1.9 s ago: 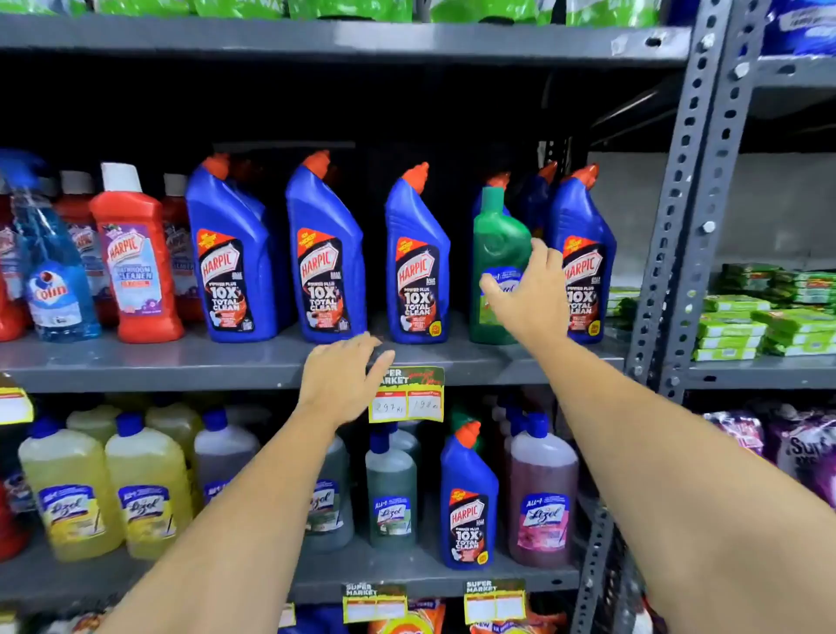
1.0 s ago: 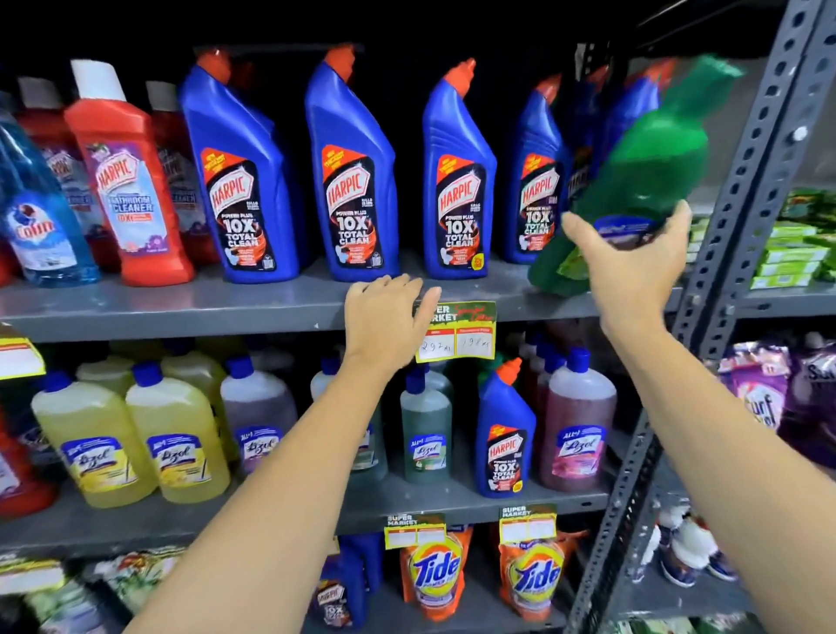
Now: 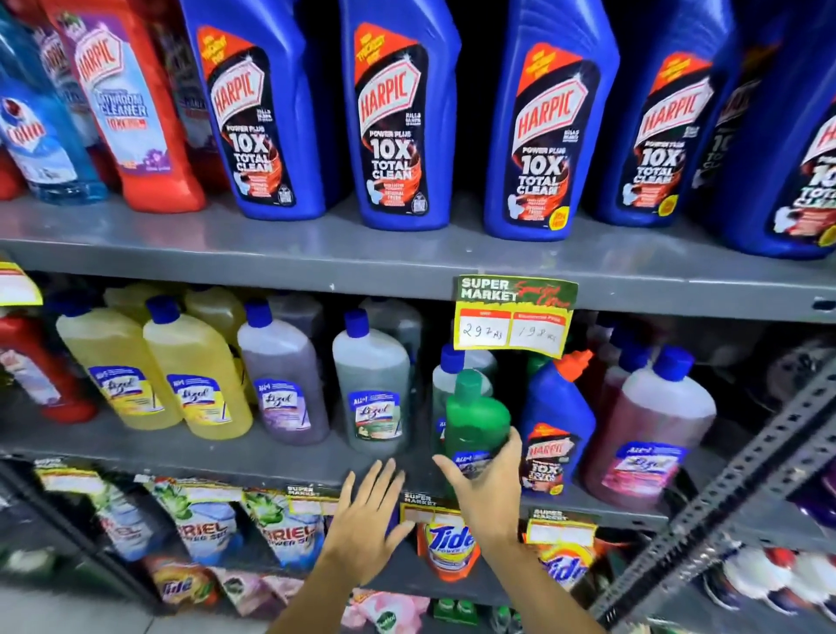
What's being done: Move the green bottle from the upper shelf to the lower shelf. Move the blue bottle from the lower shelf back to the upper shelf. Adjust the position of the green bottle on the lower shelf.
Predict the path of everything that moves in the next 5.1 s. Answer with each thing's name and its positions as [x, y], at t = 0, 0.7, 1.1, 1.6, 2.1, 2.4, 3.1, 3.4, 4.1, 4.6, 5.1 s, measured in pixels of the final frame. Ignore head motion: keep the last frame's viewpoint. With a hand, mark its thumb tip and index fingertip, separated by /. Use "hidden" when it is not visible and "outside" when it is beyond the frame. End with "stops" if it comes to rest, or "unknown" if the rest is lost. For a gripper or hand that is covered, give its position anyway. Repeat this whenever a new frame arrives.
blue Harpic toilet cleaner bottle: [555, 425] [555, 425] [552, 421] [746, 371] [754, 71] [719, 87] [703, 91] [700, 94] [686, 129] stops
left hand: [412, 524]/[399, 489] [409, 528]/[397, 480] [411, 524]/[397, 469] [472, 308]/[469, 257] [480, 266]/[458, 253] [478, 264]/[458, 256] [478, 263]/[459, 252] [480, 263]/[459, 253] [465, 290]/[453, 232] [421, 508]/[415, 468] [417, 534]/[403, 498]
right hand: [434, 457]/[496, 424] [540, 433]/[597, 424] [512, 425]/[589, 404] [631, 403]/[763, 331] [680, 81]/[804, 39] [654, 95]/[793, 47] [608, 201]/[744, 137] [610, 203]/[736, 137] [666, 190]/[785, 136] [479, 469]/[520, 421] [431, 468]/[490, 441]

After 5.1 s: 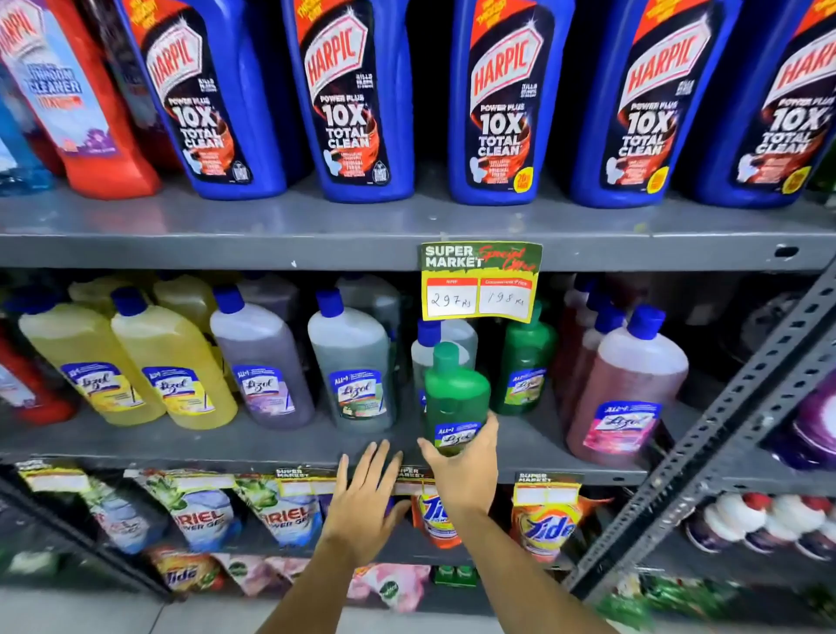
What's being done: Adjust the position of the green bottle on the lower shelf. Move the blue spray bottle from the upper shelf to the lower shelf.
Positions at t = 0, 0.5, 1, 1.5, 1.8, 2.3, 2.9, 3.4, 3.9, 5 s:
green Lizol bottle: [456, 403] [535, 389] [527, 385] [527, 385] [529, 385] [530, 394] hidden hidden hidden hidden
blue Colin spray bottle: [10, 150] [10, 150] [10, 150] [10, 150] [10, 150] [10, 150] [10, 150] [10, 150] outside outside
left hand: [406, 504]/[392, 472] [406, 502]/[390, 474] [409, 501]/[393, 468] [411, 496]/[398, 448] [411, 495]/[397, 448] [328, 450]/[312, 404] outside outside outside outside
right hand: [416, 440]/[473, 410] [492, 425]/[554, 406] [487, 422]/[544, 400] [487, 425]/[542, 399] [486, 425]/[544, 397] [389, 437]/[396, 393] outside outside outside outside

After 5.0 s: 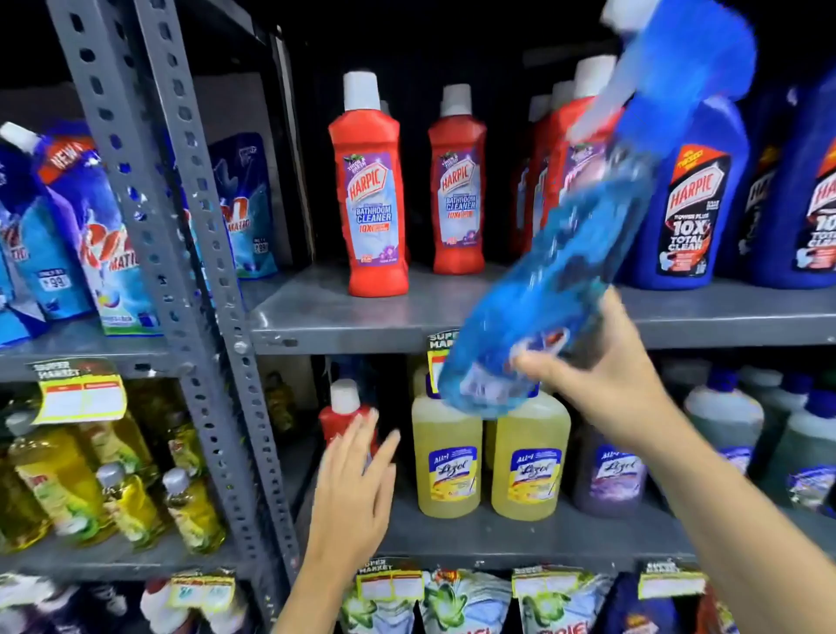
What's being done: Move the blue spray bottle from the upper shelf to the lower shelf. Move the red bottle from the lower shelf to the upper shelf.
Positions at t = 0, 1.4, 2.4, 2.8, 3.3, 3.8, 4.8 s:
blue Colin spray bottle: [581, 235] [442, 453] [444, 465] stops
red Harpic bathroom cleaner bottle: [345, 431] [345, 431] [341, 442] [458, 181] [464, 191] stops
left hand: [389, 464]/[395, 430] [382, 573]/[385, 534] [383, 576]/[380, 533] [386, 410]/[377, 365] [393, 330]/[390, 311] stops
right hand: [517, 360]/[543, 284] [405, 497]/[414, 477] [337, 470]/[350, 437] [436, 228]/[456, 193] [457, 207]/[470, 183] [449, 290]/[491, 228] [455, 278]/[466, 240]

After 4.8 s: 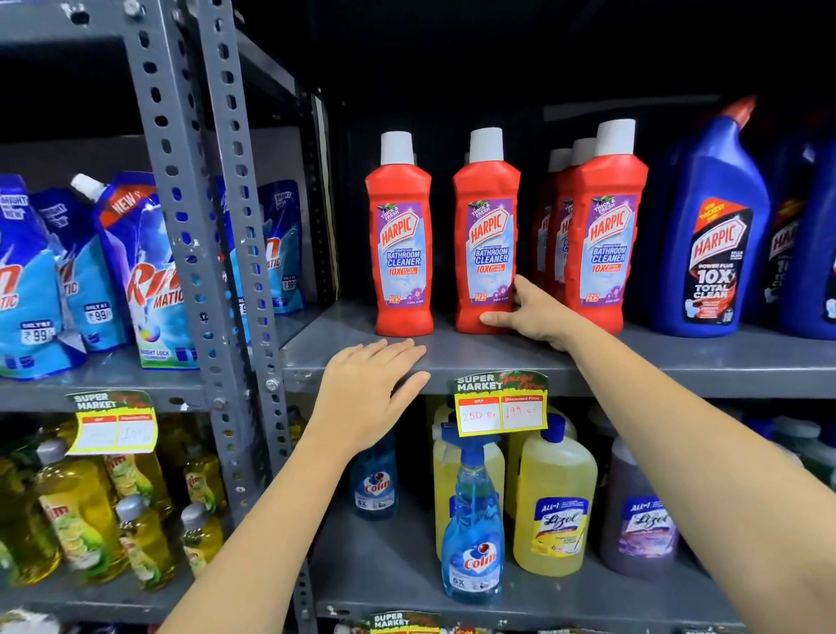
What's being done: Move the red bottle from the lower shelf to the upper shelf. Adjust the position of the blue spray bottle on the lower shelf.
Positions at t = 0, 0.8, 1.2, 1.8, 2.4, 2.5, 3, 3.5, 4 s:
blue Colin spray bottle: [473, 516] [473, 516] [473, 516] [407, 503] [359, 489] stops
left hand: [422, 373]/[416, 353] [395, 479]/[390, 431] outside/[364, 612] outside/[368, 590] outside/[367, 578] stops
right hand: [479, 320]/[490, 283] [539, 444]/[533, 431] [469, 551]/[486, 515] [412, 556]/[437, 521] [366, 537]/[383, 507] stops

